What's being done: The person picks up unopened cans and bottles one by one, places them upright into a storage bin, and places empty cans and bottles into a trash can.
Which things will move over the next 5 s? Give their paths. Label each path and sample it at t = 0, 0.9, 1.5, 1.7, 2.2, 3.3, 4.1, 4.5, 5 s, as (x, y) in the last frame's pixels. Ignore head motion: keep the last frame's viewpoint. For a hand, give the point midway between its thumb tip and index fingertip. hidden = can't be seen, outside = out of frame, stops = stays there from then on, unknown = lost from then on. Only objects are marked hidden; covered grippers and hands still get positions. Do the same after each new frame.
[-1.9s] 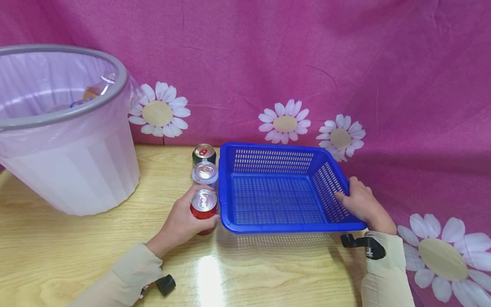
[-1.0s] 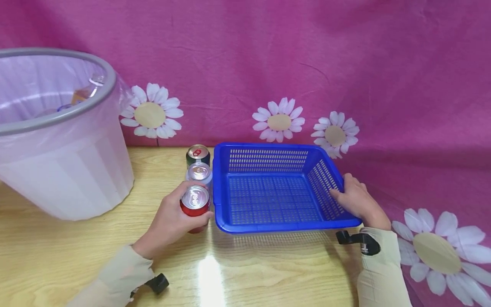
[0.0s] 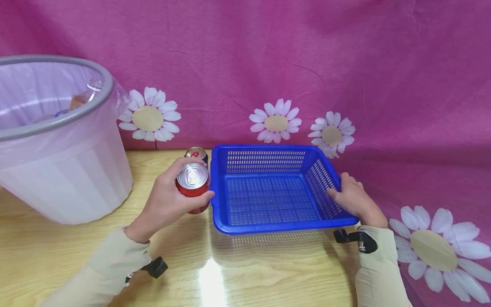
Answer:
red soda can: (194, 187) (211, 181) (228, 184) (235, 186) (239, 189) (245, 196) (248, 202) stops
left hand: (212, 177) (230, 173) (245, 177) (251, 179) (255, 184) (257, 194) (259, 199) stops

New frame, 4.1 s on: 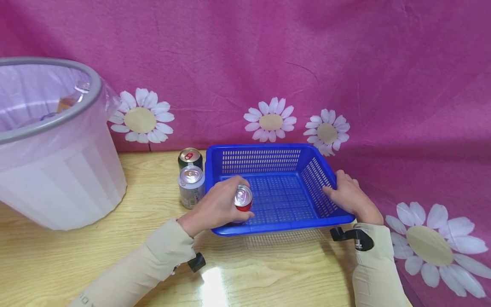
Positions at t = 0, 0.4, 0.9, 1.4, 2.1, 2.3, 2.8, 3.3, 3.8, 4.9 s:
left hand: (254, 199) (255, 201) (256, 198) (257, 195) (255, 189) (252, 186) (242, 177) (231, 167) (222, 160) (210, 164)

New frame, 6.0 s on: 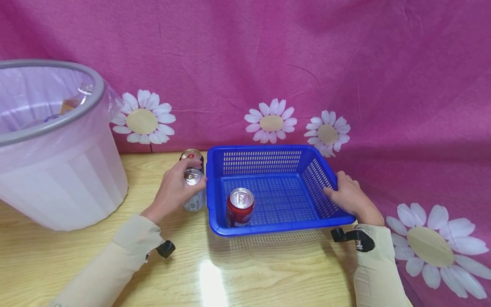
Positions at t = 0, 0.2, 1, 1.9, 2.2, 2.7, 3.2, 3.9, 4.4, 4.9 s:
silver soda can: (194, 189) (194, 191) (191, 195) (190, 196) (189, 196) (189, 196) (189, 195) (190, 195) (188, 190) (186, 184)
left hand: (209, 170) (208, 173) (206, 180) (205, 180) (204, 182) (203, 183) (203, 183) (202, 183) (200, 177) (197, 169)

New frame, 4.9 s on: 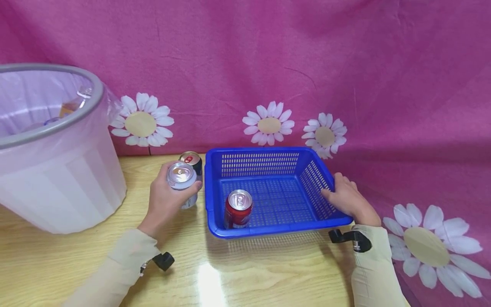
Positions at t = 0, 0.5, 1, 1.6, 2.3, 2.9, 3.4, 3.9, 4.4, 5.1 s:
silver soda can: (183, 185) (182, 172) (195, 161) (216, 160) (233, 170) (234, 176) (236, 182) (232, 178) (236, 181) (236, 190)
left hand: (196, 171) (195, 160) (209, 151) (230, 151) (246, 164) (247, 171) (249, 176) (244, 170) (248, 176) (251, 182)

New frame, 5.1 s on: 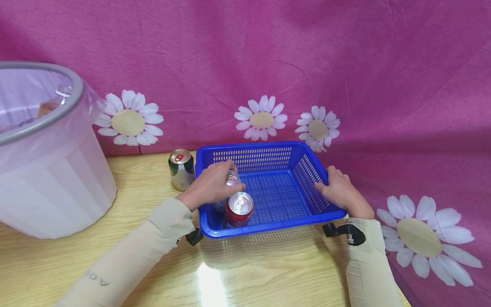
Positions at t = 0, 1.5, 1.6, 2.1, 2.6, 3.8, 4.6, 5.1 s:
left hand: (244, 179) (237, 165) (234, 163) (217, 151) (200, 144) (191, 149) (191, 154) (191, 154)

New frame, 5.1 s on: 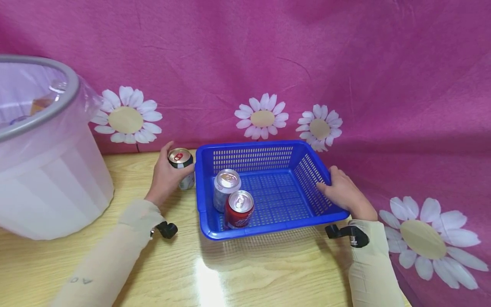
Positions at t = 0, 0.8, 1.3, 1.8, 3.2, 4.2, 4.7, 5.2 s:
dark green can with gold top and red tab: (183, 168) (183, 167) (182, 168) (182, 170) (180, 168) (184, 156) (186, 148) (194, 141)
left hand: (190, 153) (194, 156) (194, 156) (194, 157) (191, 156) (196, 145) (199, 137) (208, 131)

